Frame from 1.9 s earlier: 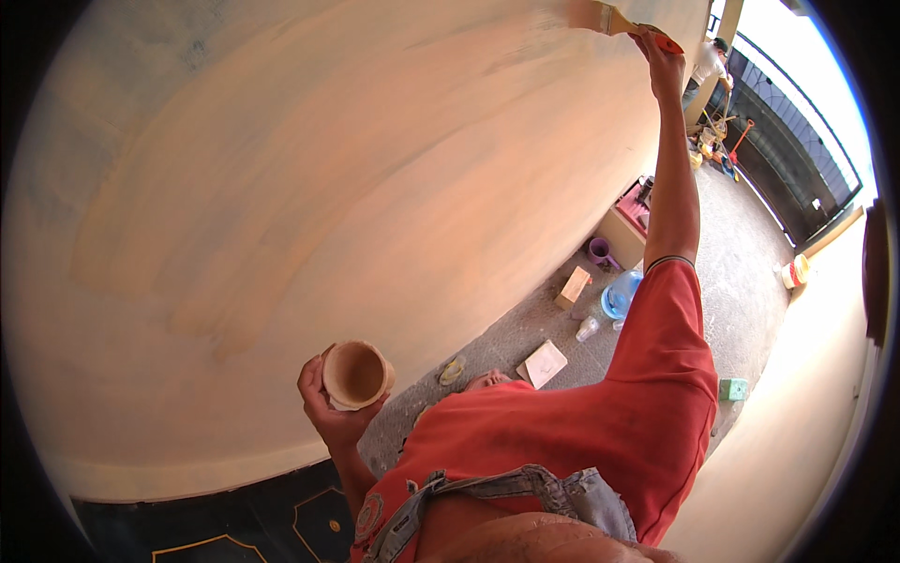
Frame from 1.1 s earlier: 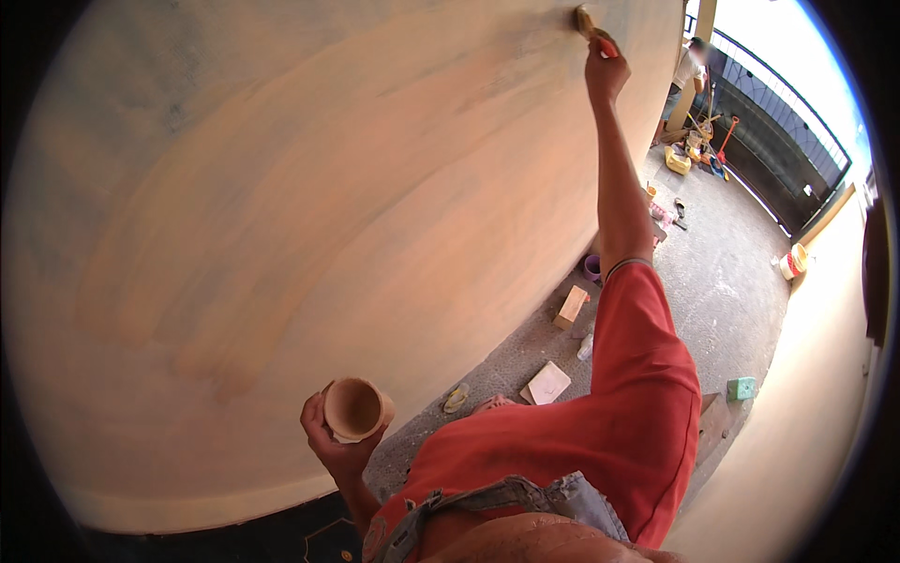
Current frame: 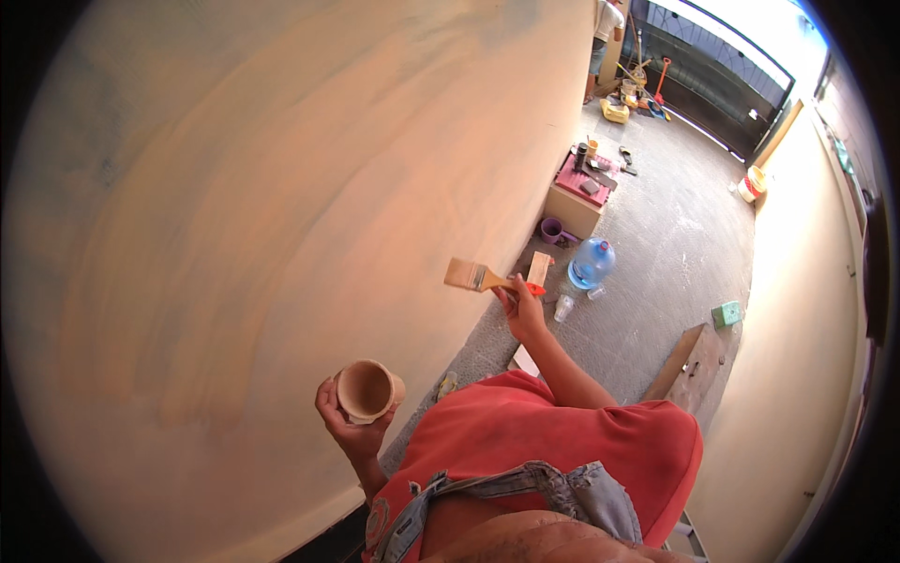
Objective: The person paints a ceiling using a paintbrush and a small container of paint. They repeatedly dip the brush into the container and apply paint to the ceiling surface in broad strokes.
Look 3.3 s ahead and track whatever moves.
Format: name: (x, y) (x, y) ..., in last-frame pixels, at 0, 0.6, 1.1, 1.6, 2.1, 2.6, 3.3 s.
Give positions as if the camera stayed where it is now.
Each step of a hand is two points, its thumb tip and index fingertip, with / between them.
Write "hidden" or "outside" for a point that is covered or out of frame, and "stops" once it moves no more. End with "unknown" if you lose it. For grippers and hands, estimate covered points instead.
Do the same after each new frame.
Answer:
wooden paintbrush with orange handle tip: (489, 280) (470, 284) (421, 346) (405, 348) (423, 334) (433, 287) (246, 365)
small beige paint cup: (368, 390) (371, 384) (369, 387) (366, 394) (376, 386) (374, 387) (341, 414)
left hand: (397, 404)/(328, 380) (397, 396)/(335, 368) (396, 394)/(337, 364) (389, 403)/(335, 374) (402, 398)/(348, 371) (401, 396)/(345, 377) (369, 413)/(311, 415)
right hand: (520, 275)/(508, 278) (503, 278)/(494, 278) (454, 323)/(448, 324) (438, 322)/(429, 326) (454, 311)/(444, 315) (462, 271)/(452, 272) (257, 349)/(255, 340)

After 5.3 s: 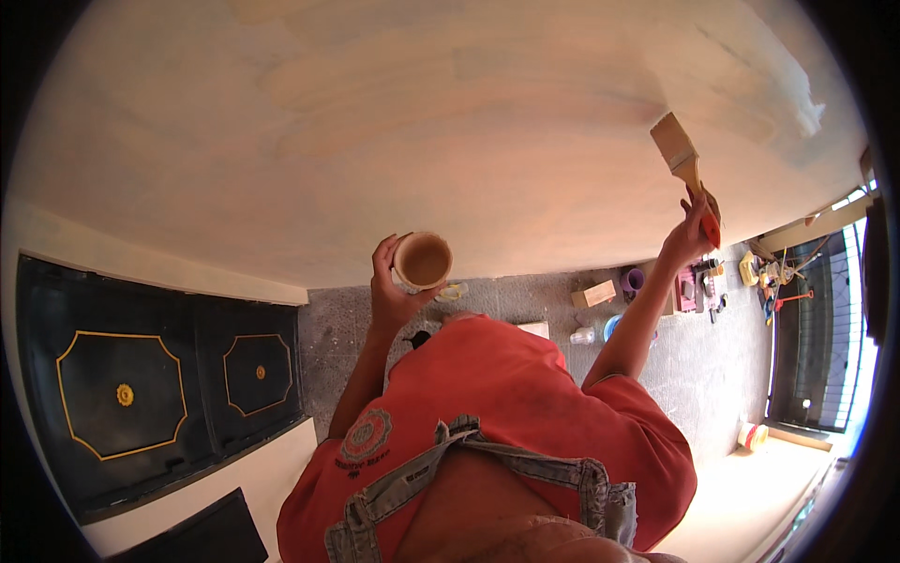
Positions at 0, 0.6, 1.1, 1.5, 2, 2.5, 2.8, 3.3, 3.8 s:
wooden paintbrush with orange handle tip: (689, 175) (548, 106) (709, 159) (495, 130) (321, 122) (529, 100) (659, 125) (739, 169) (452, 115)
left hand: (445, 281)/(396, 236) (429, 283)/(379, 237) (438, 282)/(393, 232) (447, 284)/(401, 236) (439, 286)/(383, 249) (440, 285)/(390, 242) (451, 286)/(407, 234) (454, 288)/(409, 236) (444, 286)/(395, 240)
right hand: (702, 195)/(701, 189) (575, 123)/(572, 115) (725, 182)/(725, 174) (534, 159)/(532, 148) (326, 137)/(331, 123) (557, 116)/(559, 106) (683, 149)/(681, 141) (751, 191)/(748, 190) (486, 126)/(485, 122)

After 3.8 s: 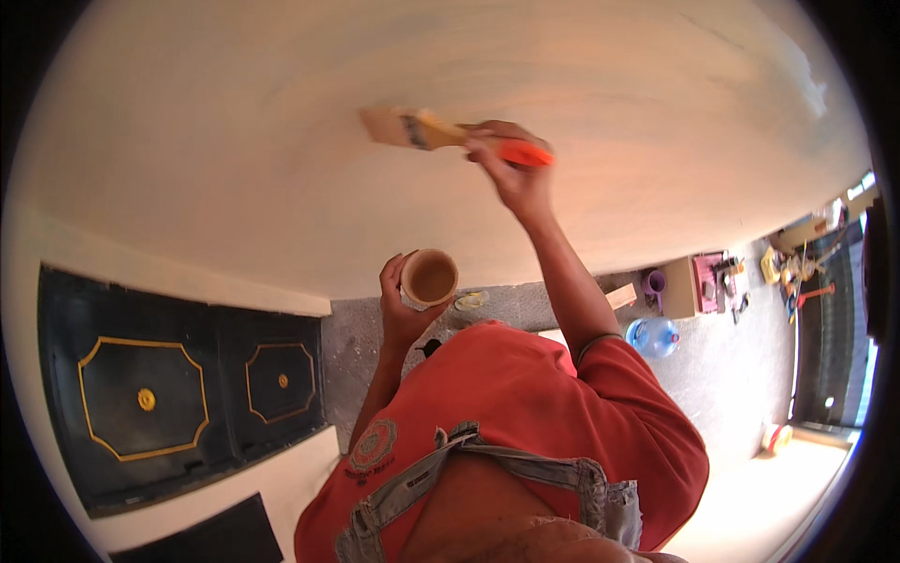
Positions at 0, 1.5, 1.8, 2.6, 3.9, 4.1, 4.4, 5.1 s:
wooden paintbrush with orange handle tip: (442, 134) (720, 111) (764, 132) (809, 165) hidden hidden (705, 257) (663, 250)
small beige paint cup: (427, 279) (421, 275) (424, 276) (437, 283) (439, 279) (452, 278) stops
left hand: (452, 299)/(401, 256) (435, 299)/(394, 247) (438, 301)/(399, 246) (450, 309)/(413, 249) (450, 301)/(413, 240) (462, 304)/(423, 237) stops
right hand: (476, 142)/(476, 138) (740, 128)/(737, 120) (783, 150)/(778, 141) (817, 180)/(815, 176) (725, 159)/(737, 153) (715, 213)/(720, 202) (711, 271)/(710, 263) (647, 282)/(651, 262)

